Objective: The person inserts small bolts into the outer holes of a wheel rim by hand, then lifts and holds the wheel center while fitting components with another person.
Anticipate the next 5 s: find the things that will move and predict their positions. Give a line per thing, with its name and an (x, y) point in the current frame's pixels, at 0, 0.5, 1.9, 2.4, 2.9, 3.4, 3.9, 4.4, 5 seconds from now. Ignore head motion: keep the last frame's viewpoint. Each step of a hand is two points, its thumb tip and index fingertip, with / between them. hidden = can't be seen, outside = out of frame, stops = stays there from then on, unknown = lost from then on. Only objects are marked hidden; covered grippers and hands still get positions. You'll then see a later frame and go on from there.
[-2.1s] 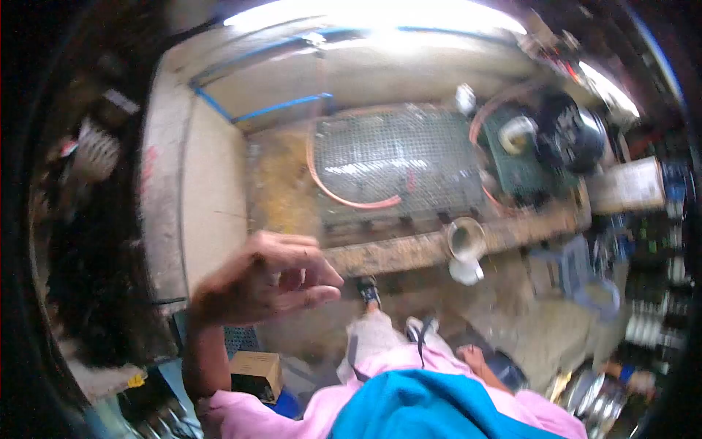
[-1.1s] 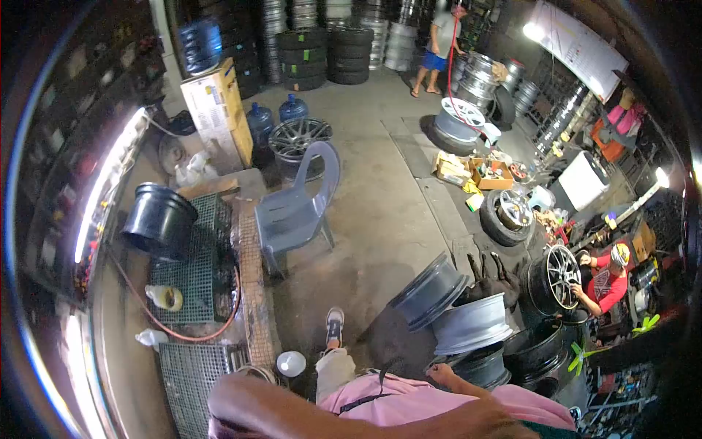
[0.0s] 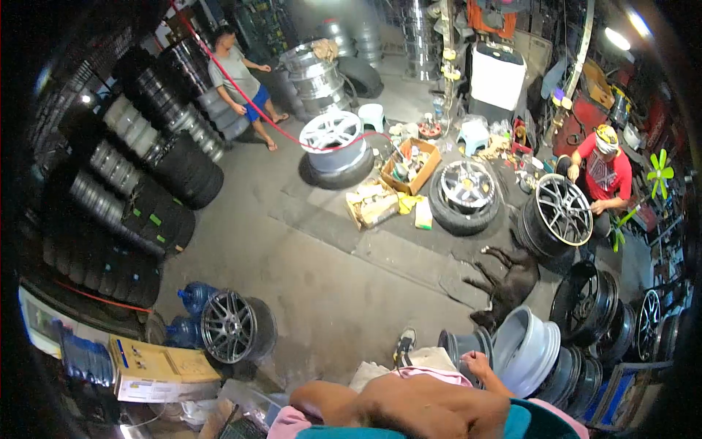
left hand: outside (451, 196)/(458, 194) (496, 155)/(496, 161) (498, 145)/(498, 150) (494, 132)/(496, 136) (489, 135)/(491, 137) (499, 130)/(503, 131) (479, 114)/(483, 115) (499, 112)/(500, 113)
right hand: (463, 357)/(462, 359) (468, 345)/(469, 349) (581, 157)/(580, 160) (561, 164)/(562, 167) (534, 117)/(535, 121) (513, 99)/(515, 102) (482, 102)/(483, 104) (463, 96)/(461, 100) (476, 85)/(473, 91)

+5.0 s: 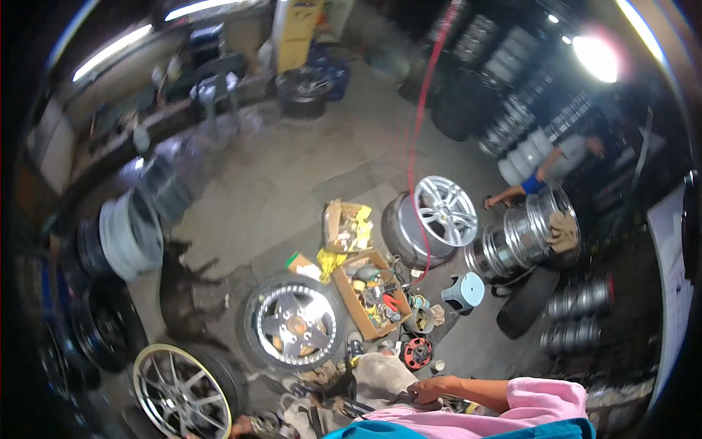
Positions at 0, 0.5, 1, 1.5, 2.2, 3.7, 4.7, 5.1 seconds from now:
left hand: (324, 395)/(324, 400) (263, 380)/(261, 384) (346, 391)/(351, 389) (357, 387)/(346, 384) (370, 375)/(361, 373) (334, 349)/(330, 344) (335, 361)/(336, 357) (335, 364)/(328, 362)
right hand: (415, 403)/(409, 396) (351, 314)/(345, 305) (336, 301)/(337, 298) (333, 292)/(335, 289) (360, 302)/(357, 297) (337, 342)/(334, 341) (334, 343)/(332, 346) (331, 345)/(330, 347)

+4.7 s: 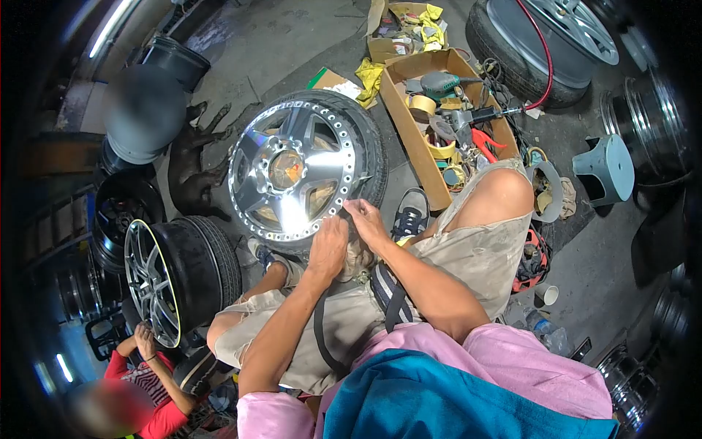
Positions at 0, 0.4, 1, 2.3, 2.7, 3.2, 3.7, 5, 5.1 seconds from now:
strips of pale masking tape: (347, 199) (330, 217) (333, 222) (305, 231) (306, 240) (310, 237) (313, 241) (325, 252) (324, 251)
left hand: (342, 243)/(344, 234) (340, 248)/(328, 242) (329, 221)/(326, 218) (170, 264)/(167, 279) (251, 254)/(243, 258) (300, 242)/(293, 256) (309, 261)/(303, 262) (321, 251)/(327, 254) (322, 248)/(327, 252)
right hand: (346, 204)/(347, 209) (344, 207)/(346, 213) (336, 224)/(341, 228) (307, 235)/(310, 225) (316, 245)/(318, 239) (316, 234)/(333, 243) (315, 239)/(323, 240) (332, 233)/(334, 231) (325, 233)/(329, 231)

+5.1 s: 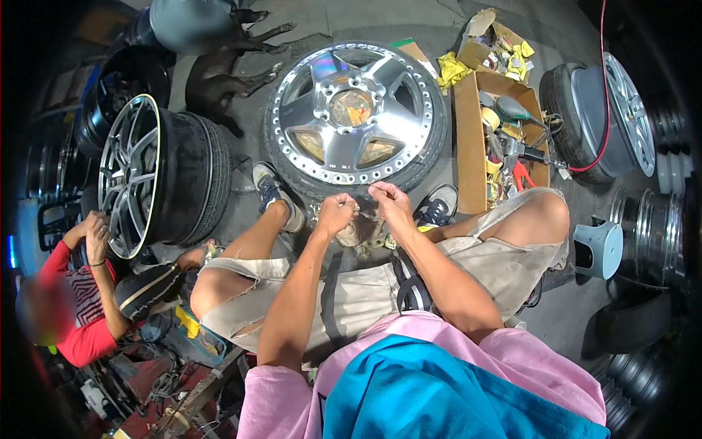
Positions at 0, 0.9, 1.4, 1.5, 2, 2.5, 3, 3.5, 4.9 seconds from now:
strips of pale masking tape: (352, 206) (363, 192) (363, 194) (365, 208) (363, 209) (346, 200) (346, 194) (325, 186) (381, 202)
left hand: (353, 203)/(355, 209) (365, 185)/(363, 189) (368, 188)/(368, 189) (362, 208)/(361, 207) (365, 211)/(367, 211) (353, 201)/(353, 200) (368, 191)/(357, 204) (341, 181)/(334, 189) (390, 204)/(394, 208)
right hand: (371, 189)/(373, 188) (375, 189)/(375, 191) (387, 189)/(384, 195) (387, 190)/(386, 193) (373, 183)/(375, 186) (367, 191)/(368, 194) (380, 194)/(387, 199) (373, 203)/(382, 208) (425, 177)/(418, 178)

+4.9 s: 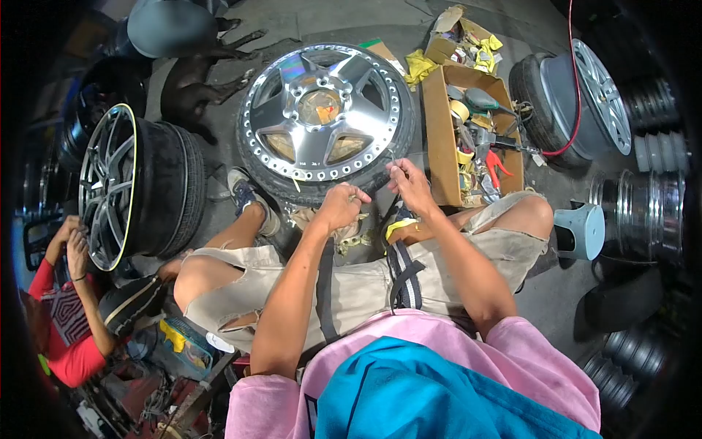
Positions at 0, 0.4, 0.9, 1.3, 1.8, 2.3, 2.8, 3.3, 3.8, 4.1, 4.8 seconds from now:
strips of pale masking tape: (352, 196) (344, 200) (355, 194) (367, 198) (367, 192) (372, 191) (356, 197) (357, 198) (357, 190) (363, 186) (343, 195)
left hand: (362, 197)/(366, 201) (358, 200)/(349, 203) (368, 193)/(363, 189) (378, 197)/(372, 184) (376, 189)/(370, 165) (378, 189)/(369, 161) (365, 194)/(363, 191) (365, 195)/(363, 192) (368, 188)/(361, 180) (362, 182)/(361, 184) (356, 194)/(356, 197)
right hand: (395, 169)/(389, 170) (383, 163)/(384, 158) (387, 162)/(387, 157) (381, 163)/(383, 163) (383, 165)/(384, 165) (385, 169)/(385, 166) (369, 159)/(372, 168) (371, 162)/(373, 167) (387, 168)/(390, 180) (371, 182)/(380, 190) (382, 167)/(387, 171)

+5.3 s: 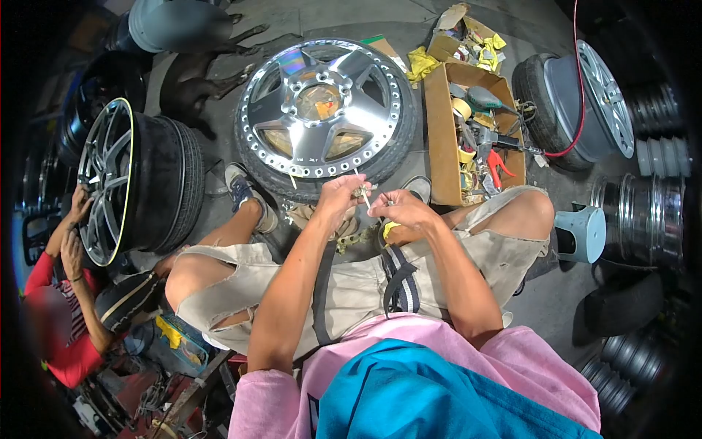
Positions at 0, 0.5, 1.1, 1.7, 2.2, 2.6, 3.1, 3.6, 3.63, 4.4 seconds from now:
strips of pale masking tape: (362, 192) (320, 213) (252, 178) (317, 191) (342, 191) hidden hidden hidden hidden hidden
left hand: (362, 178)/(365, 180) (322, 229)/(320, 232) (254, 176)/(258, 173) (315, 172)/(315, 178) (341, 176)/(341, 182) (317, 264)/(321, 267) (320, 210)/(317, 208) (317, 177)/(310, 183) stops
right hand: (370, 214)/(377, 214) (361, 187)/(366, 190) (360, 154)/(361, 169) (387, 131)/(386, 141) (381, 150)/(379, 163) (367, 154)/(368, 165) (343, 171)/(348, 176) (337, 184)/(343, 187) (337, 186)/(343, 189) (354, 187)/(361, 191)

